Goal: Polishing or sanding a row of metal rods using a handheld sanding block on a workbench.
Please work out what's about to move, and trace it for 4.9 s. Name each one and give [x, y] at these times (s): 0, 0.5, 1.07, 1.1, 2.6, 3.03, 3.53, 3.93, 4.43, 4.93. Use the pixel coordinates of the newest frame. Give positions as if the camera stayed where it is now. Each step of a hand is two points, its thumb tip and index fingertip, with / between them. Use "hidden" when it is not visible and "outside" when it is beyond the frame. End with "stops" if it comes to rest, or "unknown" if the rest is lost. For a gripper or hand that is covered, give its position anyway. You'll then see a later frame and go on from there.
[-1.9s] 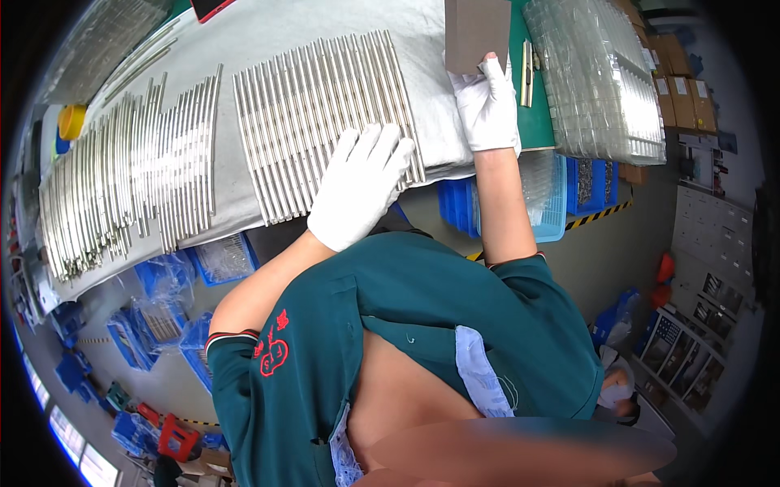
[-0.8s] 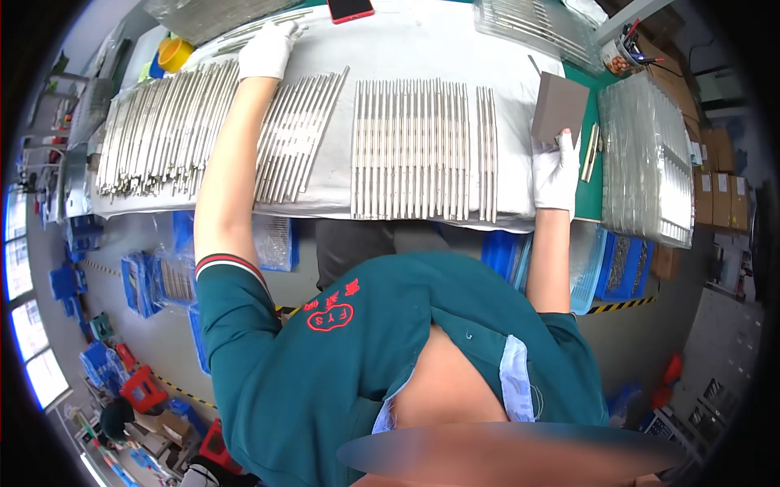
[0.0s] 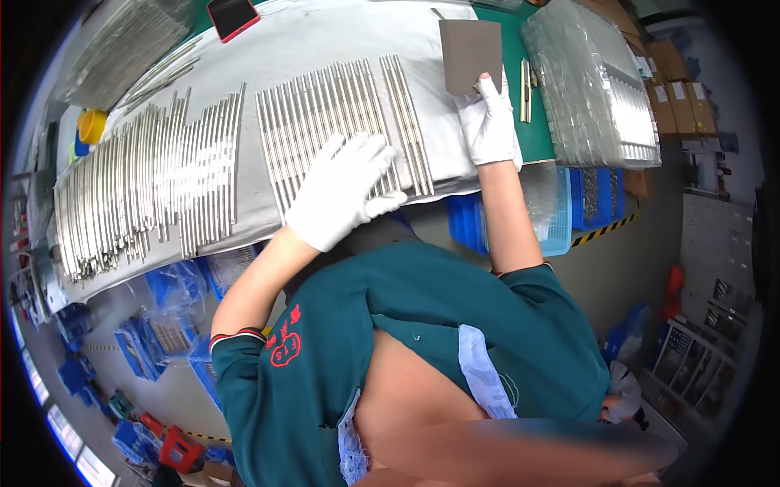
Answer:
gray-brown sanding block: [470, 56] [471, 56] [474, 57] [474, 57] [486, 59] [448, 68] [476, 64] [466, 50] [337, 34] [299, 60]
row of metal rods: [339, 138] [339, 138] [339, 138] [339, 138] [339, 138] [336, 140] [367, 135] [374, 134] stops
single metal rod: [403, 125] [403, 125] [411, 122] [411, 122] [161, 85] hidden hidden hidden hidden hidden
left hand: [398, 194]/[387, 148] [417, 203]/[424, 157] [421, 189]/[432, 156] [421, 188]/[433, 155] [233, 78]/[225, 69] [303, 139]/[271, 129] [330, 133]/[300, 121] [321, 167]/[306, 145] [357, 221]/[311, 170] [362, 222]/[315, 171]
right hand: [479, 72]/[484, 51] [481, 72]/[483, 51] [483, 73]/[483, 53] [483, 73]/[483, 53] [492, 76]/[492, 58] [469, 80]/[456, 66] [492, 84]/[488, 74] [489, 64]/[478, 44] [359, 14]/[342, 19] [312, 36]/[298, 37]

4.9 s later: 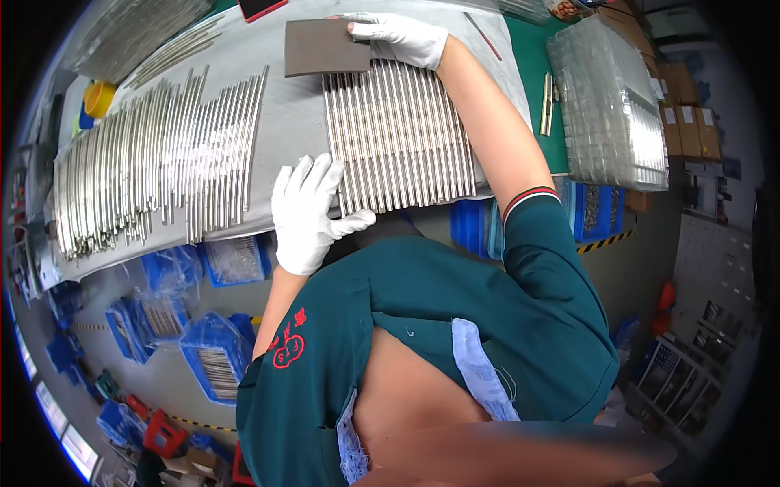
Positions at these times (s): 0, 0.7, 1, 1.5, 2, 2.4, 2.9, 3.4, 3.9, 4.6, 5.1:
gray-brown sanding block: [327, 47] [406, 42] [473, 105] [394, 102] [347, 108] [478, 119] [411, 121] [466, 140] [392, 154] [545, 67] [549, 71]
row of metal rods: [399, 136] [400, 136] [400, 136] [400, 136] [400, 136] [400, 136] [400, 136] [400, 136] [400, 136] [405, 123] [414, 124]
left hand: [377, 219]/[333, 163] [365, 194]/[339, 151] [364, 174]/[350, 147] [364, 181]/[367, 163] [368, 179]/[355, 151] [353, 163]/[323, 126] [363, 164]/[319, 121] [359, 174]/[319, 125] [362, 174]/[314, 124] [423, 201]/[429, 153] [472, 216]/[487, 162]
right hand: [344, 25]/[326, 24] [425, 55]/[420, 12] [485, 121]/[474, 85] [413, 116]/[396, 84] [374, 120]/[354, 85] [491, 137]/[483, 101] [432, 137]/[415, 104] [481, 158]/[470, 123] [426, 162]/[407, 126] [540, 83]/[567, 75] [553, 86]/[564, 77]

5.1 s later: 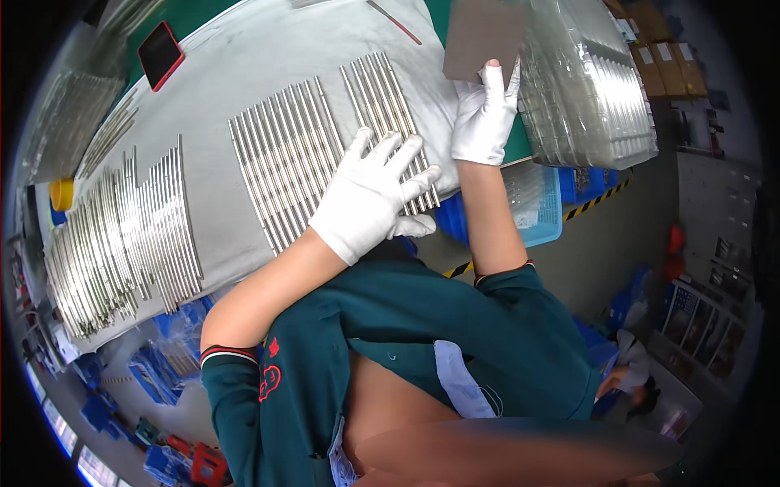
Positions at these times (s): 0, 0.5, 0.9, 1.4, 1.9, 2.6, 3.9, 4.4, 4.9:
gray-brown sanding block: [484, 40] [478, 42] [476, 39] [472, 37] [471, 38] [469, 33] [468, 33] [405, 58] [362, 94]
row of metal rods: [335, 149] [325, 152] [332, 153] [334, 152] [332, 158] [337, 157] [343, 157] [350, 152] [348, 153]
left hand: [425, 229]/[431, 165] [398, 241]/[393, 177] [374, 247]/[367, 179] [392, 239]/[389, 178] [367, 248]/[360, 187] [346, 265]/[346, 219] [351, 252]/[344, 202] [341, 239]/[340, 199] [353, 243]/[346, 221]
right hand: [490, 58]/[507, 41] [484, 57]/[501, 39] [481, 57]/[499, 39] [478, 55]/[496, 37] [478, 54]/[495, 35] [476, 52]/[495, 35] [473, 52]/[493, 33] [420, 77]/[441, 33] [382, 117]/[376, 61]

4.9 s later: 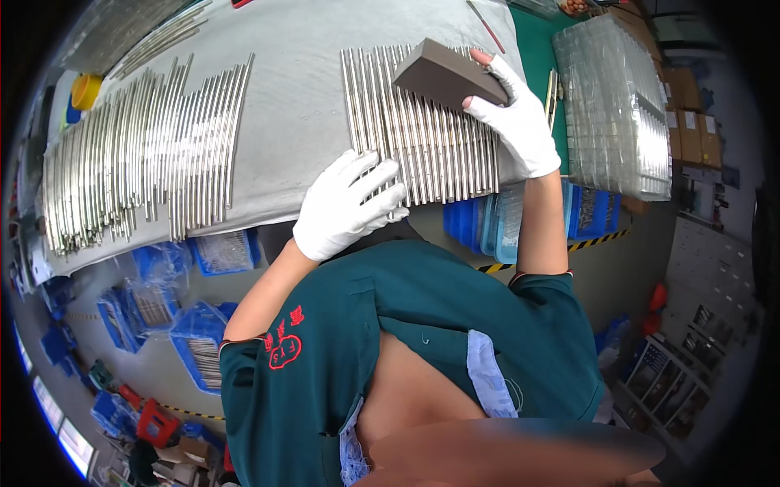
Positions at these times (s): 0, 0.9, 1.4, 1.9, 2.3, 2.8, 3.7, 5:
gray-brown sanding block: [448, 77] [416, 96] [386, 101] [402, 123] [422, 114] [511, 36] [517, 35] [542, 44]
left hand: [395, 213]/[398, 188] [402, 215]/[390, 200] [402, 215]/[389, 200] [404, 212]/[390, 198] [402, 212]/[386, 200] [414, 215]/[398, 153] [421, 206]/[411, 146] [395, 227]/[389, 154]
right hand: [462, 102]/[467, 54] [433, 112]/[414, 74] [412, 115]/[393, 76] [428, 138]/[405, 98] [443, 131]/[426, 89] [505, 48]/[537, 31] [513, 48]/[547, 33] [539, 56]/[562, 51]

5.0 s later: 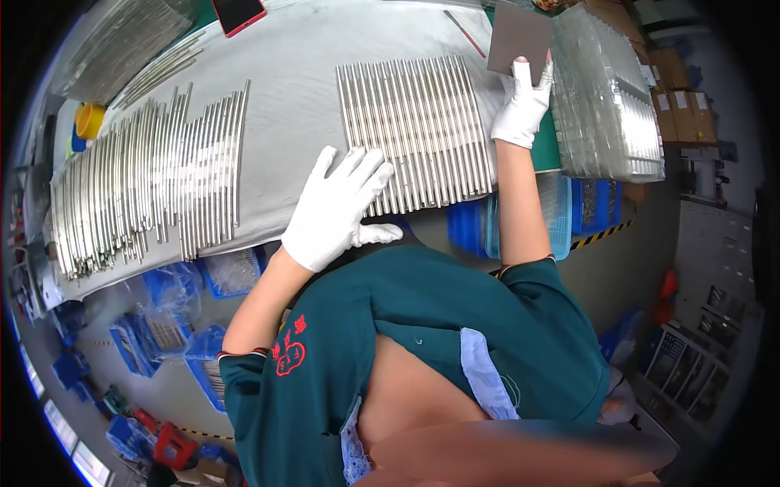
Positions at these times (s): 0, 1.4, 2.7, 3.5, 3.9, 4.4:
gray-brown sanding block: [519, 43] [523, 46] [514, 48] [512, 55] stops
row of metal rods: [416, 134] [409, 135] [405, 133] [394, 132] stops
left hand: [396, 235]/[384, 165] [366, 245]/[357, 185] [420, 233]/[433, 171] [438, 229]/[453, 166] [424, 232]/[437, 167] [434, 230]/[449, 166]

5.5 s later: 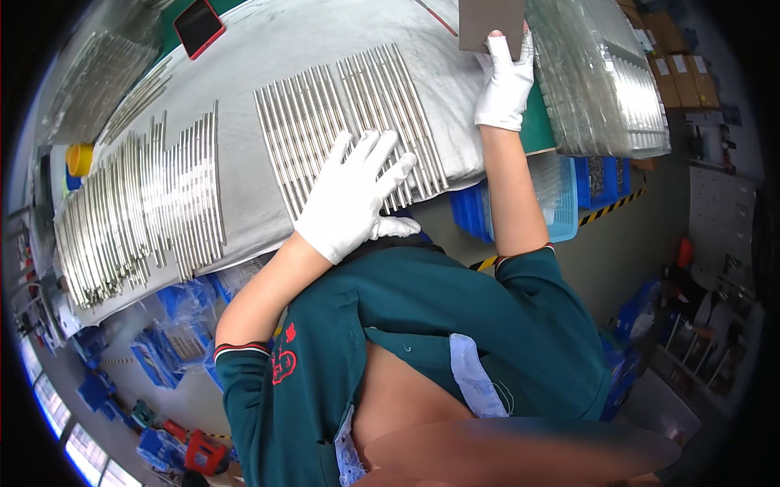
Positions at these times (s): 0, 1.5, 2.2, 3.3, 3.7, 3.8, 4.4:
gray-brown sanding block: [491, 23] [493, 24] [421, 32] [407, 90] [438, 5] [429, 11] [456, 12]
left hand: [411, 230]/[411, 154] [428, 226]/[431, 148] [413, 200]/[411, 153] [404, 205]/[406, 183] [415, 207]/[408, 165] [414, 207]/[407, 161] [444, 218]/[453, 149]
right hand: [493, 31]/[515, 19] [493, 32]/[516, 19] [430, 45]/[449, 14] [423, 98]/[397, 65] [435, 10]/outside [433, 13]/outside [455, 9]/outside

